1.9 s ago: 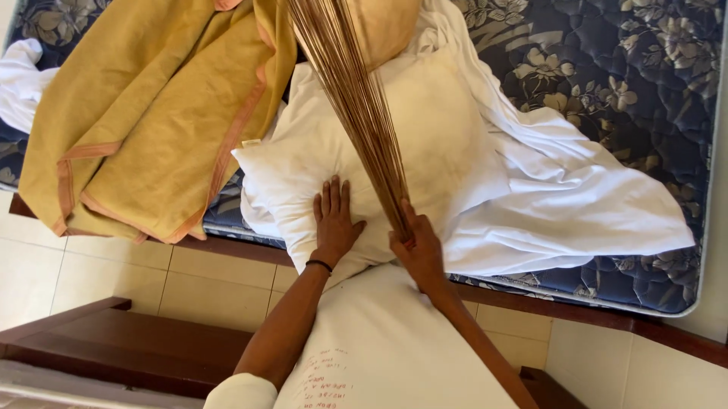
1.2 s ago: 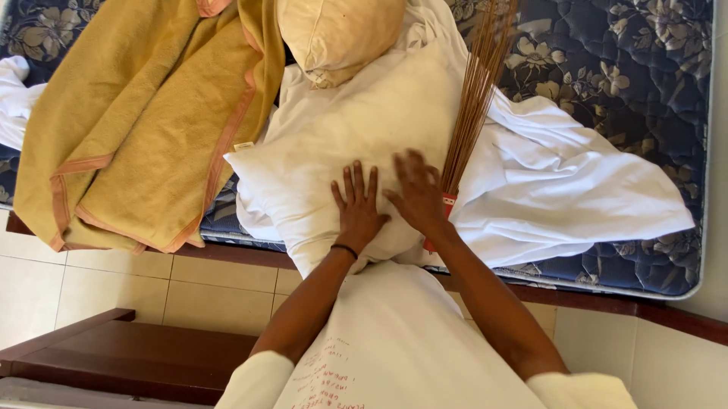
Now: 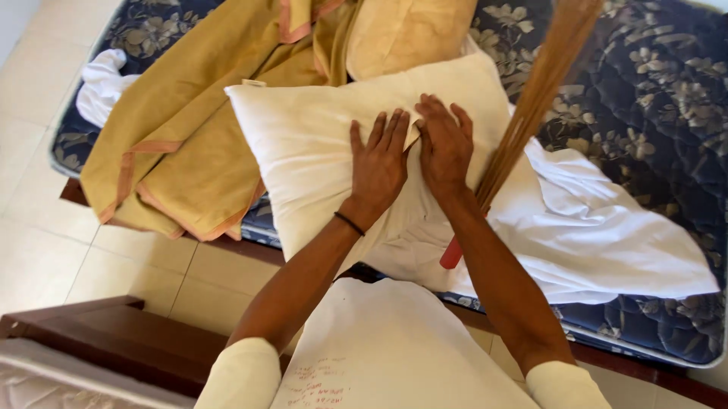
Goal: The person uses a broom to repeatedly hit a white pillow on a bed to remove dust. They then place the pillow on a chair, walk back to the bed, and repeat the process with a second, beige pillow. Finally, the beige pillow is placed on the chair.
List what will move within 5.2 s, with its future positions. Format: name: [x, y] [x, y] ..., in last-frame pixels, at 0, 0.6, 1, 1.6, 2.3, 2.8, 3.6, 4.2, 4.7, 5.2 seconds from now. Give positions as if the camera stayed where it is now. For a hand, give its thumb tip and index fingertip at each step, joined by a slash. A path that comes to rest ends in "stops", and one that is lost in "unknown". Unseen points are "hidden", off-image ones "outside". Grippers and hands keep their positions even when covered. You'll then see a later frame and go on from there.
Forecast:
white pillow: [370, 165] [370, 165] [375, 186] [111, 312] outside outside outside outside outside outside
left hand: [409, 143]/[407, 114] [370, 139]/[370, 108] [345, 162]/[324, 137] [92, 301]/[47, 291] outside outside outside outside outside outside
right hand: [415, 120]/[416, 104] [380, 110]/[375, 100] [334, 136]/[324, 132] [46, 289]/[35, 288] outside outside outside outside outside outside

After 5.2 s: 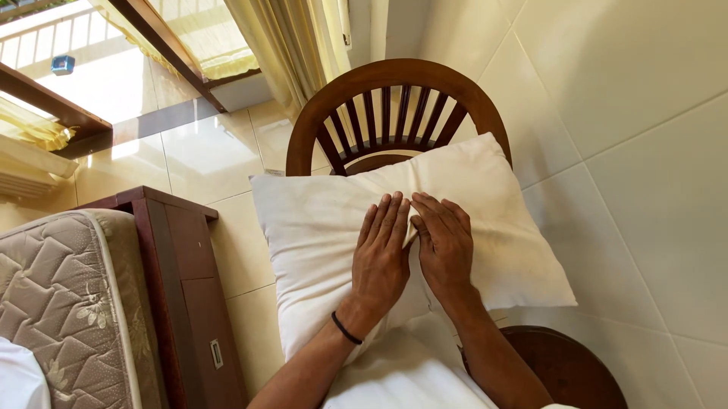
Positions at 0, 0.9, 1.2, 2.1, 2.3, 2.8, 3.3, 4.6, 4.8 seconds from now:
white pillow: [404, 239] [392, 211] [378, 212] hidden hidden hidden hidden hidden hidden
left hand: [415, 231]/[406, 202] [392, 221]/[382, 197] [355, 270]/[331, 244] outside outside outside outside outside outside
right hand: [412, 215]/[410, 201] [390, 213]/[391, 198] [354, 262]/[336, 234] outside outside outside outside outside outside

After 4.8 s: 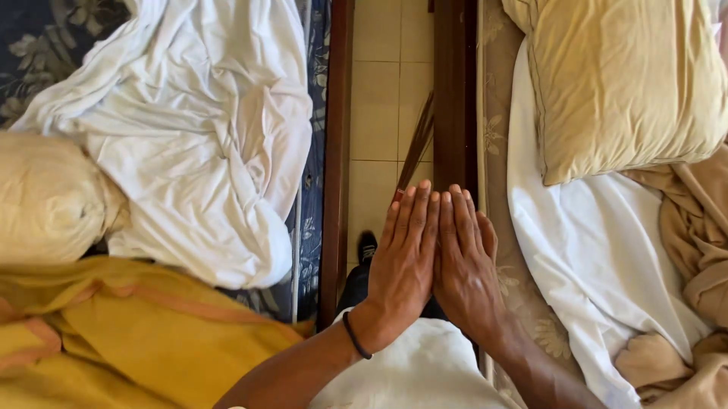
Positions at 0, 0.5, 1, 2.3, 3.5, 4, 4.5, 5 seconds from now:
stick broom with red handle: [417, 143] [417, 143] [417, 143] [417, 143] [412, 160] [408, 150] [399, 166] [402, 144]
left hand: [425, 242]/[438, 196] [408, 157]/[419, 126] [407, 159]/[410, 135] [405, 161]/[409, 146] [397, 189]/[395, 176] [396, 181]/[388, 164] [400, 216]/[389, 201] [413, 212]/[402, 189]
right hand: [433, 245]/[438, 198] [419, 150]/[421, 125] [412, 155]/[412, 134] [405, 160]/[410, 146] [398, 188]/[403, 173] [394, 177]/[403, 159] [392, 208]/[395, 183] [402, 200]/[405, 166]

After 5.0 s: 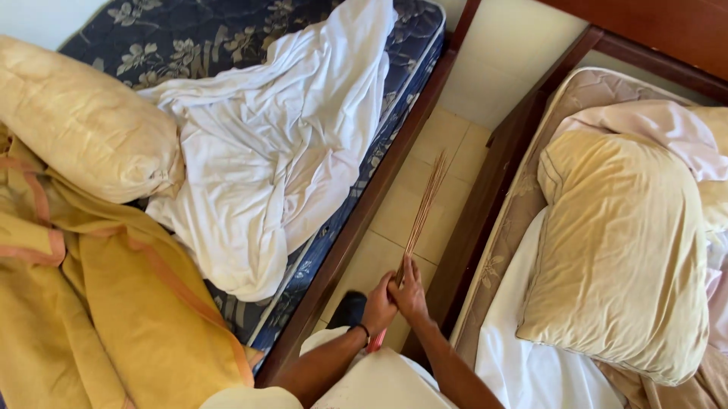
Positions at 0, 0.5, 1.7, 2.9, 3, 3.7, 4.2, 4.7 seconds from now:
stick broom with red handle: [414, 236] [393, 75] outside outside outside outside outside outside
stained beige pillow: [85, 123] [85, 123] [85, 123] [85, 123] [85, 123] [85, 123] [80, 110] [208, 99]
left hand: [395, 296]/[395, 272] [398, 189]/[397, 163] [325, 84]/[301, 77] [153, 82]/[148, 89] [151, 74]/[137, 88] [154, 106]/[137, 109] [148, 130]/[141, 130] [249, 69]/[249, 74]
right hand: [391, 281]/[406, 254] [395, 182]/[402, 152] [316, 76]/[304, 75] [224, 128]/[194, 101] [212, 127]/[180, 100] [179, 117]/[141, 93] [187, 111]/[152, 85] [276, 77]/[242, 52]

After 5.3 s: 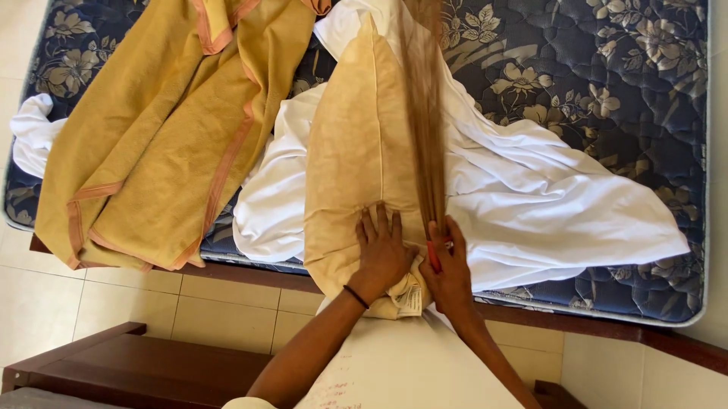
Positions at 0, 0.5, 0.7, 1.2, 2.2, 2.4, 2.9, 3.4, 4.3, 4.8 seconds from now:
stick broom with red handle: [429, 153] [414, 151] [455, 147] [406, 160] [455, 165] [512, 136] [465, 170] [482, 155] [443, 156] [436, 170]
stained beige pillow: [366, 176] [370, 176] [371, 172] [369, 174] [369, 181] [378, 167] [378, 160] [372, 154] [363, 157] [363, 155]
left hand: [416, 250]/[395, 216] [413, 264]/[393, 221] [413, 263]/[389, 220] [404, 254]/[378, 217] [388, 190]/[376, 199] [385, 166]/[375, 177] [345, 179]/[341, 182] [375, 212]/[355, 190] [367, 212]/[347, 193] [367, 212]/[348, 192]
right hand: [426, 259]/[432, 220] [429, 259]/[433, 226] [435, 255]/[448, 219] [414, 256]/[418, 228] [459, 257]/[471, 229] [492, 235]/[515, 200] [454, 245]/[469, 217] [458, 230]/[476, 207] [430, 246]/[439, 235] [432, 237]/[437, 232]

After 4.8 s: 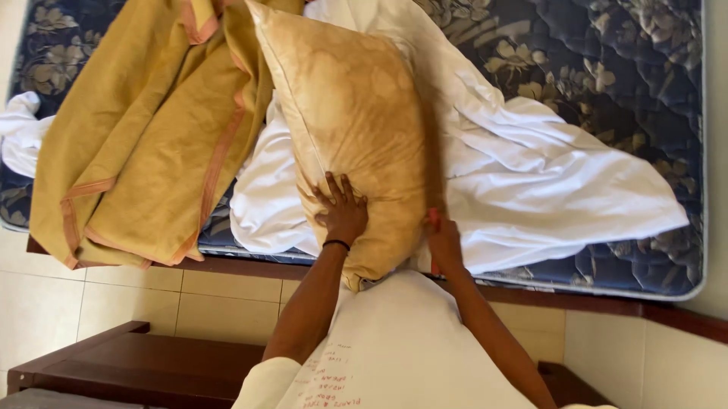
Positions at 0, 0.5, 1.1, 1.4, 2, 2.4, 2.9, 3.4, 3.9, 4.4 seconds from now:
stick broom with red handle: [432, 153] [452, 153] [450, 123] [463, 116] [443, 99] [495, 102] [451, 118] [483, 119] [428, 148] [418, 143]
left hand: [364, 197]/[344, 178] [366, 200]/[344, 181] [394, 228]/[368, 197] [393, 229]/[368, 198] [392, 183]/[378, 148] [379, 175]/[362, 148] [391, 170]/[390, 145] [401, 166]/[391, 157] [392, 183]/[382, 187] [403, 193]/[399, 196]
right hand: [430, 221]/[435, 216] [441, 224]/[457, 203] [433, 224]/[443, 218] [443, 203]/[451, 203] [426, 191]/[436, 182] [455, 180]/[473, 165] [441, 207]/[454, 186] [464, 201]/[478, 185] [431, 220]/[441, 200] [432, 236]/[439, 210]

